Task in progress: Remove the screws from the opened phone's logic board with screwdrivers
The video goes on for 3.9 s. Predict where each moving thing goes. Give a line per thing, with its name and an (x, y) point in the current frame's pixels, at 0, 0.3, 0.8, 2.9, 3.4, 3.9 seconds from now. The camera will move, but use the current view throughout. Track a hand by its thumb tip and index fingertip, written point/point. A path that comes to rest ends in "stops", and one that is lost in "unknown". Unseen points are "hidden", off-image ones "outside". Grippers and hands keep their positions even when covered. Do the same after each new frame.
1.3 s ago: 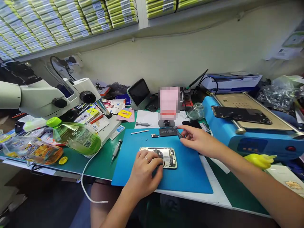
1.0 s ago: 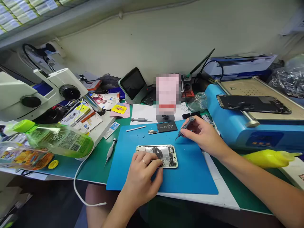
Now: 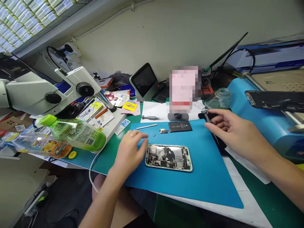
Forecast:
dark gray precision screwdriver: (210, 126) (205, 132) (212, 129) stops
silver-gray precision screwdriver: (152, 118) (153, 118) (152, 112) hidden hidden (206, 139)
left hand: (147, 138)/(147, 138) (155, 120)/(154, 114) (157, 115)/(155, 110) unknown
right hand: (205, 125)/(205, 114) (198, 132)/(200, 125) (203, 131)/(205, 122) unknown

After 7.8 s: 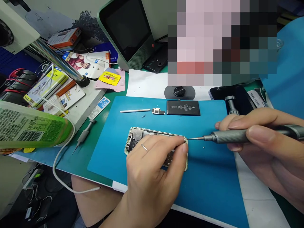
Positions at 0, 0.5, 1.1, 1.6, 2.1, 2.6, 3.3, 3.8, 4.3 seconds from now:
left hand: (180, 143)/(188, 143) (179, 143)/(187, 144) (179, 145)/(189, 148) (180, 147)/(190, 149) (180, 147)/(189, 149) (180, 151)/(187, 152) (181, 153)/(188, 149) (179, 150)/(188, 151) (180, 152)/(189, 153)
right hand: (240, 128)/(232, 129) (238, 124)/(228, 127) (243, 132)/(235, 135) (241, 130)/(232, 133) (241, 135)/(235, 133) (246, 137)/(231, 134) (249, 137)/(234, 135) (247, 136)/(234, 134) (243, 137)/(233, 134)

